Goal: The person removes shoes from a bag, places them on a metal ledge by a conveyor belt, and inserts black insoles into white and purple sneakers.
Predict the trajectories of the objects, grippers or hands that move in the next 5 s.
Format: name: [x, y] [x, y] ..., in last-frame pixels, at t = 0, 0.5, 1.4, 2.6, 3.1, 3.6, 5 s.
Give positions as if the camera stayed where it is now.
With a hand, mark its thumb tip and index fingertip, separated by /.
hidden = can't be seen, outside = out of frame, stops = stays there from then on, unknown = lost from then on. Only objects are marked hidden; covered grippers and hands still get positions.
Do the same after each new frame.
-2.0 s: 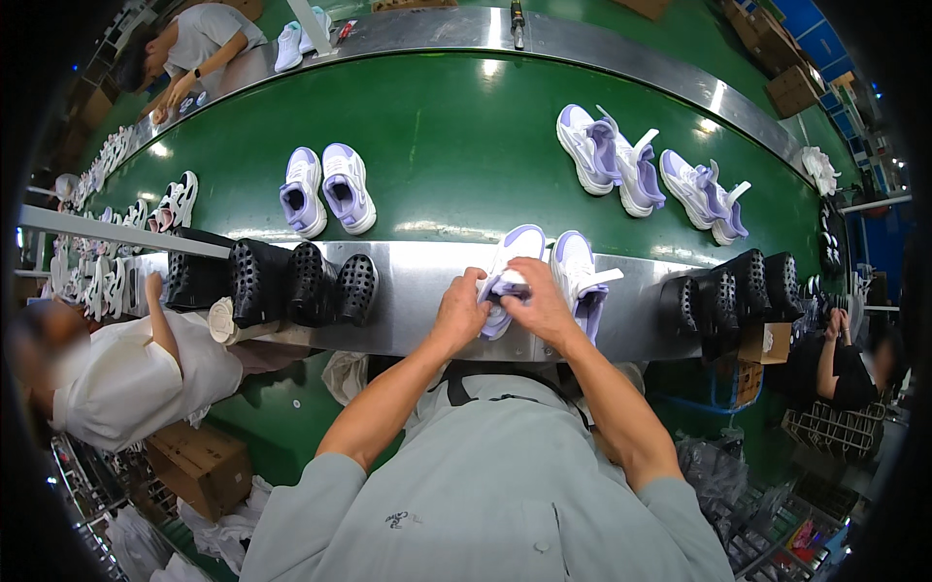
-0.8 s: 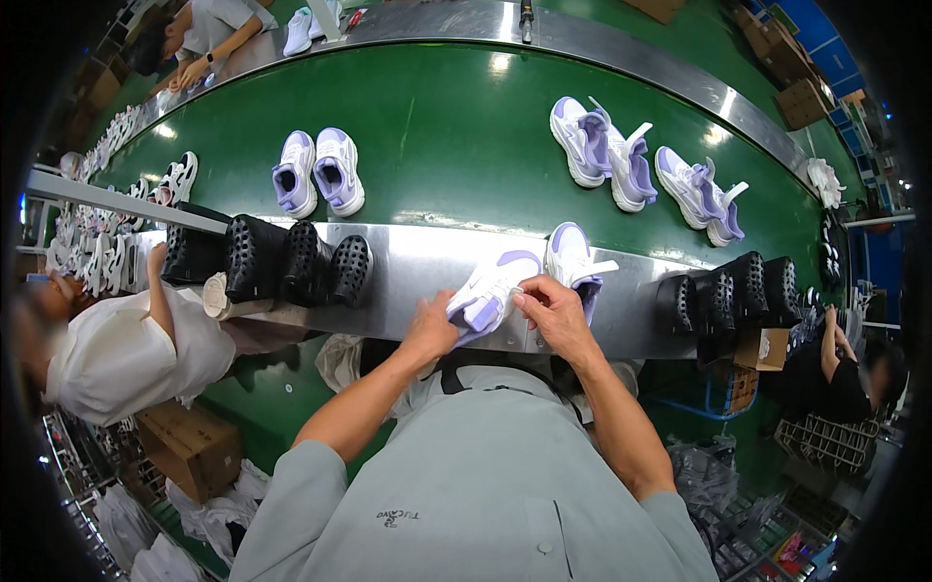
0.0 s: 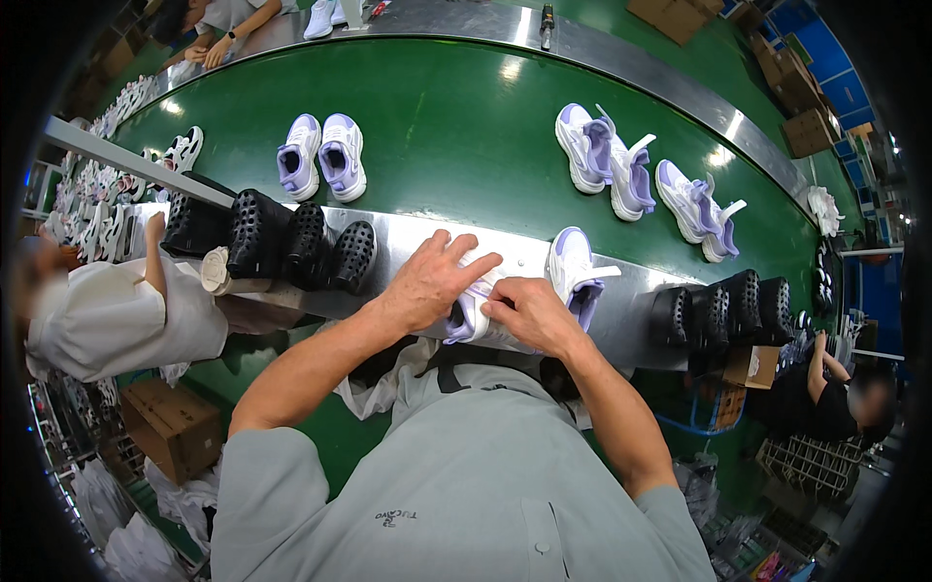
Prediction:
white and purple sneaker: [475, 303] [454, 256] [346, 156] stops
white and purple sneaker: [575, 274] [575, 274] [565, 272] [523, 287] [516, 281] [512, 278] [388, 158]
white and purple sneaker: [582, 147] [582, 147] [582, 147] [582, 147] [582, 147] [582, 147] [555, 115]
left hand: [453, 282]/[496, 261] [439, 296]/[437, 271] [548, 310]/[560, 297] [507, 292]/[493, 298] [498, 286]/[488, 297] [499, 292]/[489, 298] [538, 178]/[555, 164]
right hand: [487, 305]/[498, 308] [586, 314]/[604, 305] [541, 313]/[556, 310] [553, 268]/[544, 285] [520, 292]/[521, 301] [512, 299]/[513, 308] [580, 368]/[580, 364]

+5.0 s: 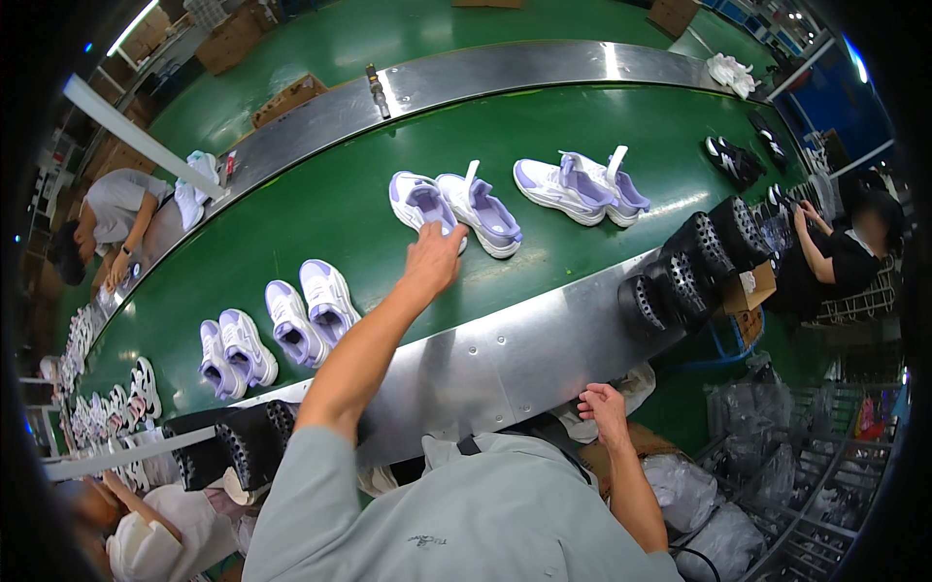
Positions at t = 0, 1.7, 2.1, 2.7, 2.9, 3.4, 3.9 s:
white and purple sneaker: [422, 205] [464, 353] [452, 351] [452, 351] [452, 351] [469, 337] [467, 344]
white and purple sneaker: [481, 214] [527, 362] [517, 332] [525, 336] [519, 331] [512, 345] [502, 370]
black perforated shoe insert: [641, 303] [545, 382] [522, 321] [525, 325] [520, 321] [520, 330] [533, 340]
left hand: [450, 257]/[457, 234] [522, 343]/[512, 310] [518, 321]/[524, 318] [526, 354]/[497, 299] [517, 341]/[494, 327] [472, 366]/[454, 350] [299, 444]/[278, 447]
right hand: [587, 392]/[587, 387] [574, 413]/[591, 406] [516, 353]/[534, 346] [540, 352]/[553, 332] [534, 339]/[546, 327] [525, 349]/[536, 329] [526, 384]/[546, 378]

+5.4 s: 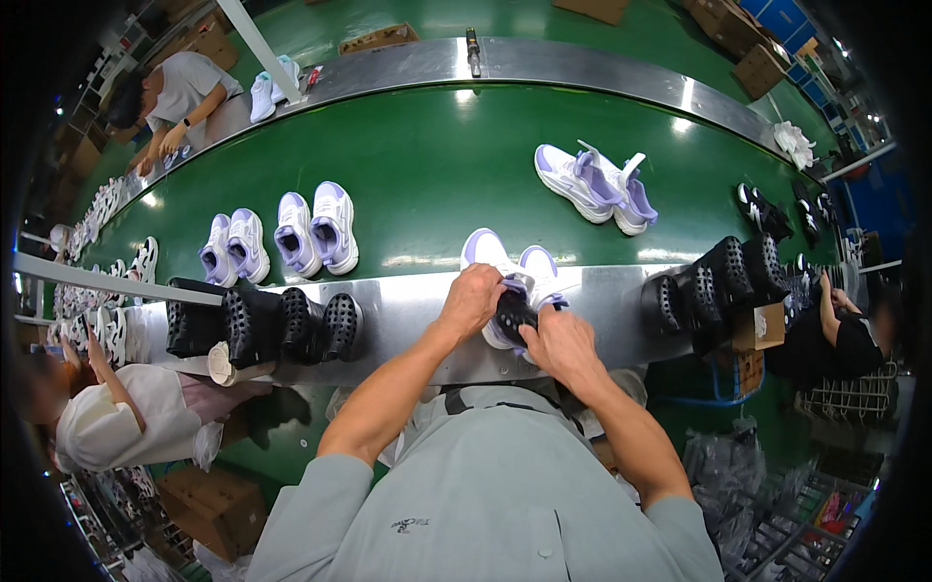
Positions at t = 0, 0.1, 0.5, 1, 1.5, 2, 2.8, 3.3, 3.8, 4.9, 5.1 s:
white and purple sneaker: [488, 276] [493, 279] [490, 293] [487, 291] [498, 284] [497, 292] [495, 303] [493, 307] [484, 288] [359, 230] [359, 230]
white and purple sneaker: [543, 282] [543, 282] [543, 282] [543, 282] [543, 282] [543, 282] [543, 282] [543, 282] [538, 285] [399, 217] [399, 217]
pair of white and purple sneakers: [594, 186] [594, 186] [594, 186] [594, 186] [594, 186] [594, 186] [594, 186] [594, 186] [594, 186] [560, 188] [568, 195]
left hand: [498, 284]/[497, 276] [500, 291]/[495, 289] [500, 298]/[496, 294] [485, 327]/[475, 299] [495, 323]/[504, 305] [496, 340]/[499, 331] [483, 361]/[493, 348] [483, 377]/[481, 352] [513, 365]/[525, 337] [592, 235]/[590, 199] [602, 237]/[581, 218]
right hand: [526, 331]/[548, 329] [521, 322]/[541, 318] [504, 323]/[507, 310] [508, 308]/[497, 298] [516, 284]/[511, 290] [522, 286]/[519, 300] [527, 296]/[523, 297] [552, 297]/[552, 280] [544, 328]/[544, 309] [604, 432]/[600, 428] [623, 431]/[621, 428]

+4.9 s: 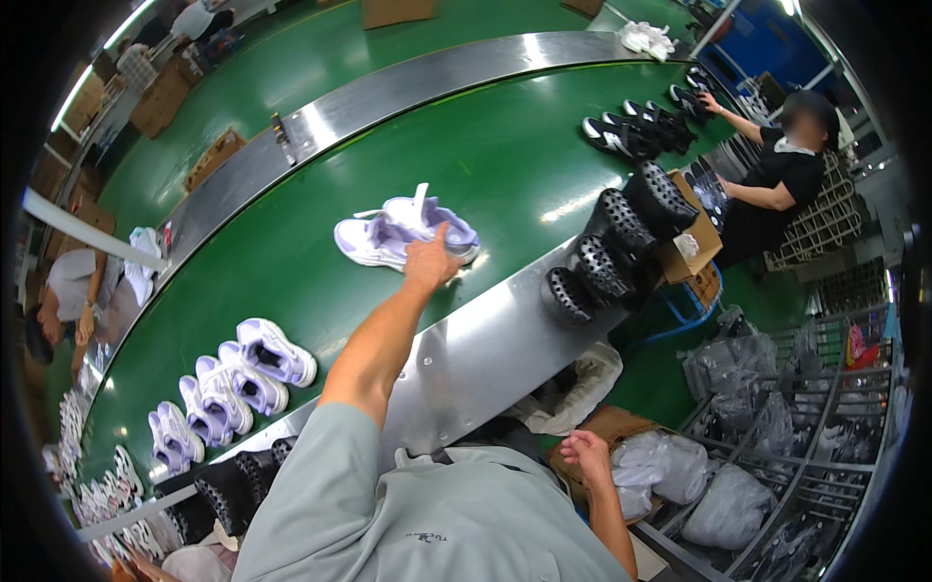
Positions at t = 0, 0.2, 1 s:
pair of white and purple sneakers: [405, 236] [417, 241] [431, 401]
black perforated shoe insert: [569, 295] [569, 295] [530, 329]
left hand: [460, 262]/[442, 227] [468, 261]/[441, 253] [480, 400]/[472, 357]
right hand: [570, 436]/[567, 432] [589, 425]/[588, 421] [566, 364]/[582, 335]

